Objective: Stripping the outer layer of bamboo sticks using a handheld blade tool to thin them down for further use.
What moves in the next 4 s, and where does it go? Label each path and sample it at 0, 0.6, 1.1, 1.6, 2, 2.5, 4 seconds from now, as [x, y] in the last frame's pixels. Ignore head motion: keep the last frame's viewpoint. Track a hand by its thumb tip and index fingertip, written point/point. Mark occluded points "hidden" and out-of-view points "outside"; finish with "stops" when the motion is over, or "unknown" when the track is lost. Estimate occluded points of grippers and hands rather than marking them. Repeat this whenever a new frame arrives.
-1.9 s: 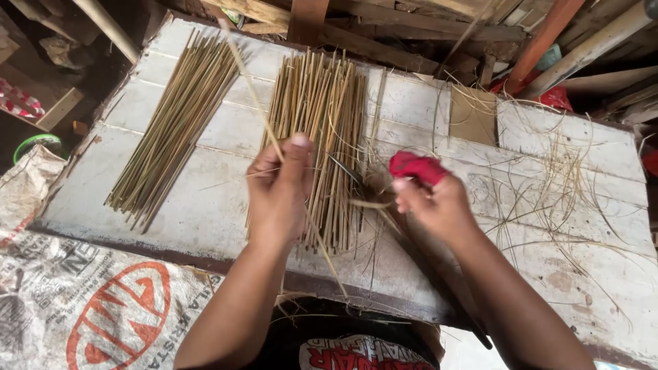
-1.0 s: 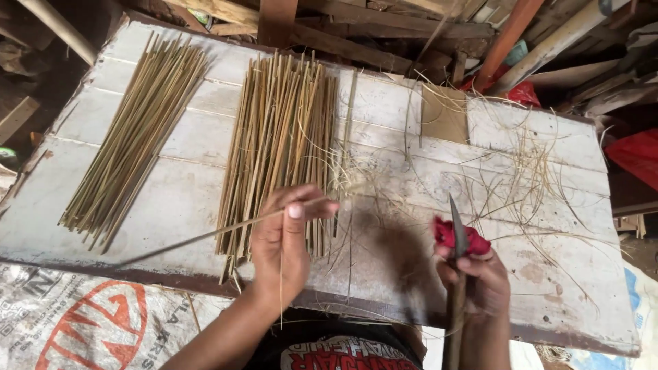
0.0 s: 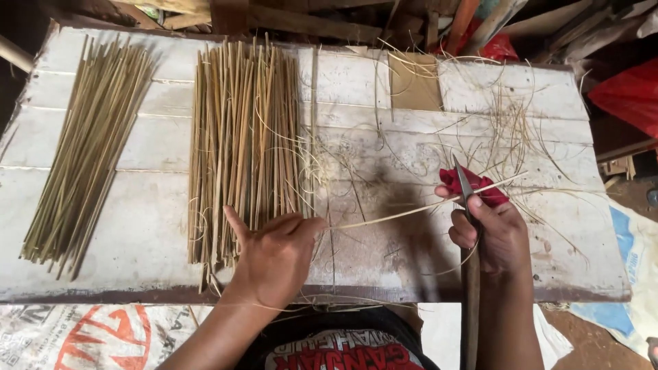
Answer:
long-handled knife: [471, 262] [420, 291] [406, 289] [394, 291] [451, 266] [429, 260] [417, 271]
red cloth: [473, 187] [397, 203] [371, 204] [360, 215] [435, 165] [410, 176] [398, 199]
thin bamboo stick: [401, 214] [336, 242] [335, 235] [334, 242] [334, 245] [332, 238] [324, 250]
left hand: [301, 226]/[322, 239] [339, 244]/[347, 239] [313, 252]/[321, 247] [313, 260]/[323, 258] [312, 263]/[319, 271] [314, 260]/[320, 266] [305, 265]/[310, 269]
right hand: [471, 200]/[449, 177] [389, 226]/[388, 187] [369, 235]/[360, 194] [362, 243]/[351, 228] [431, 202]/[428, 158] [413, 171]/[410, 158] [396, 216]/[383, 195]

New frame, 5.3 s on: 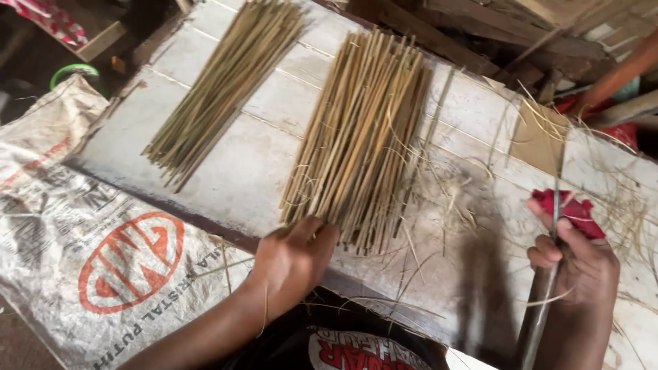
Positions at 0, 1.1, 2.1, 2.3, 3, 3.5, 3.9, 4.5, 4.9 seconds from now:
long-handled knife: [545, 277] [467, 237] [536, 326] [548, 335] [539, 331] [474, 338] [479, 331] [611, 333] [563, 349]
red cloth: [568, 212] [463, 158] [569, 266] [581, 277] [569, 258] [472, 262] [479, 250] outside [574, 251]
thin bamboo stick: [430, 134] [430, 134] [430, 134] [430, 134] [502, 254] [533, 253] [505, 242] [500, 245] [493, 261]
clump of bamboo shavings: [442, 190] [442, 190] [476, 195] [506, 193] [496, 189] stops
left hand: [328, 226]/[331, 232] [303, 185]/[301, 182] [454, 217]/[463, 206] [513, 217]/[573, 172] [478, 273]/[488, 267] [440, 268]/[444, 267] [420, 265]/[429, 262] [400, 270]/[411, 267] [401, 279]/[407, 280]
right hand: [562, 226]/[553, 204] [455, 179]/[449, 150] [560, 280]/[544, 249] [574, 290]/[565, 258] [564, 281]/[557, 238] [460, 279]/[454, 300] [470, 272]/[467, 254] outside [568, 263]/[549, 232]

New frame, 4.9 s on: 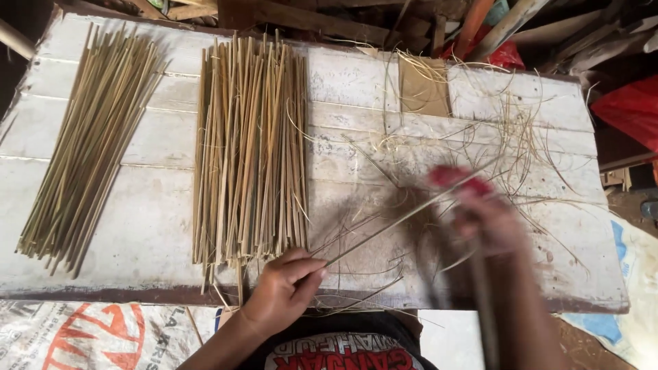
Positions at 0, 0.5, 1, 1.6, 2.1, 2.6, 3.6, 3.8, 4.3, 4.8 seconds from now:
long-handled knife: [479, 272] [420, 284] [384, 303] [401, 274] [377, 297] [398, 288] [468, 255] [466, 243] [464, 259] [474, 276]
red cloth: [461, 182] [391, 212] [350, 234] [362, 203] [338, 233] [363, 214] [442, 168] [450, 157] [459, 178] [469, 203]
thin bamboo stick: [406, 217] [388, 214] [376, 208] [374, 194] [366, 205] [377, 202] [371, 236] [375, 228] [300, 107] [341, 244]
left hand: [323, 270]/[329, 269] [329, 266]/[336, 271] [314, 266]/[331, 257] [298, 258]/[307, 251] [302, 266]/[316, 261] [318, 282]/[330, 254] [289, 310]/[306, 295] [293, 297]/[309, 287] [338, 221]/[335, 225] [304, 251]/[294, 203]
right hand: [457, 195]/[438, 172] [388, 231]/[369, 209] [346, 257]/[328, 248] [365, 223]/[347, 203] [340, 251]/[325, 239] [382, 207]/[376, 201] [443, 185]/[423, 168] [463, 175]/[453, 164] [463, 199]/[443, 191] [474, 217]/[462, 204]

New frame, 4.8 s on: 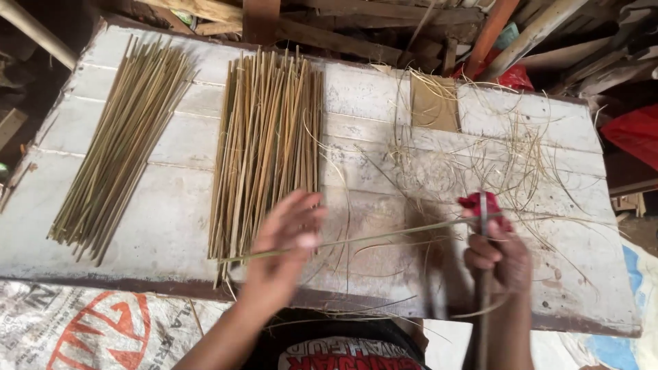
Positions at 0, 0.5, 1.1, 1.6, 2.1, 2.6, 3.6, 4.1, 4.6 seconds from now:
long-handled knife: [484, 280] [483, 265] [441, 271] [464, 261] [460, 266] [386, 305] [377, 297] [421, 275] [431, 266]
red cloth: [481, 208] [486, 183] [416, 188] [451, 171] [443, 173] [359, 245] [350, 236] [393, 204] [403, 192]
thin bamboo stick: [355, 241] [380, 216] [338, 241] [348, 251] [345, 250] [349, 256] [342, 247] [333, 251] [329, 248]
left hand: [322, 239]/[315, 194] [297, 256]/[289, 238] [313, 250]/[321, 259] [325, 270]/[330, 273] [327, 271]/[324, 288] [333, 278]/[346, 262] [323, 265]/[330, 260] [317, 265]/[324, 256] [305, 259]/[313, 263]
right hand: [485, 222]/[474, 209] [487, 198]/[471, 186] [415, 203]/[401, 181] [442, 191]/[423, 176] [430, 207]/[419, 180] [363, 255]/[353, 236] [357, 250]/[350, 220] [395, 220]/[387, 208] [405, 208]/[391, 187]

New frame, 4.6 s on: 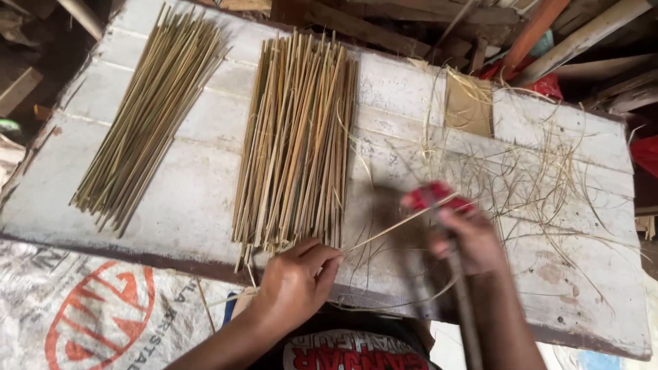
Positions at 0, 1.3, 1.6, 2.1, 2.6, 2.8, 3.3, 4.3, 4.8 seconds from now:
long-handled knife: [458, 277] [401, 297] [469, 272] [536, 229] [357, 200] [394, 207] [455, 305] [488, 308] [515, 225]
red cloth: [436, 198] [371, 225] [453, 194] [558, 156] [316, 109] [368, 120] [426, 227] [480, 250] [519, 123]
thin bamboo stick: [355, 248] [399, 208] [378, 234] hidden hidden hidden hidden hidden hidden
clump of bamboo shavings: [430, 154] [430, 154] [430, 154] [430, 154] [430, 154] [430, 154] [430, 154] [430, 154] [478, 112]
left hand: [331, 257]/[339, 261] [326, 262]/[332, 267] [263, 300]/[273, 293] [147, 274]/[149, 272] [129, 203]/[128, 211] [177, 196]/[149, 186] [395, 207]/[410, 184] [357, 294]/[371, 288] [447, 160]/[455, 163]
right hand: [438, 215]/[423, 192] [368, 247]/[356, 233] [450, 210]/[432, 194] [545, 167]/[528, 153] [309, 123]/[315, 126] [370, 145]/[358, 132] [456, 261]/[417, 215] [477, 259]/[464, 252] [509, 130]/[508, 131]

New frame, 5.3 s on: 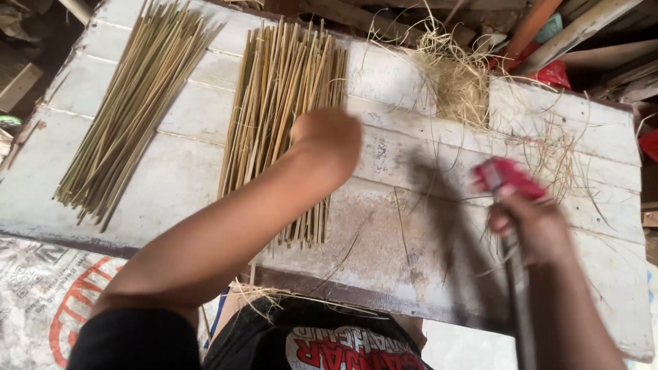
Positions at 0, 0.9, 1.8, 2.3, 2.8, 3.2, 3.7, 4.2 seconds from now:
long-handled knife: [513, 267] [482, 275] [457, 275] [441, 278] [439, 280] [439, 282] [532, 325] [545, 340]
red cloth: [507, 179] [491, 207] [464, 213] [443, 213] [442, 216] [443, 220] [568, 253] [583, 275]
thin bamboo stick: hidden hidden hidden hidden hidden hidden [400, 215] [451, 40]
clump of bamboo shavings: [450, 67] [450, 67] [450, 67] [450, 67] [450, 67] [450, 67] [450, 67] [464, 51]
left hand: [323, 153]/[329, 140] [210, 312]/[213, 322] [230, 314]/[198, 317] [301, 188]/[299, 192] [298, 203]/[295, 199] [299, 169]/[277, 164] [366, 205]/[366, 219] [378, 73]/[393, 65]
right hand: [494, 188]/[484, 187] [480, 215]/[475, 193] [454, 223]/[446, 201] [439, 237]/[433, 212] [437, 237]/[434, 218] [437, 240]/[435, 211] [559, 280]/[545, 257] [576, 302]/[575, 272]

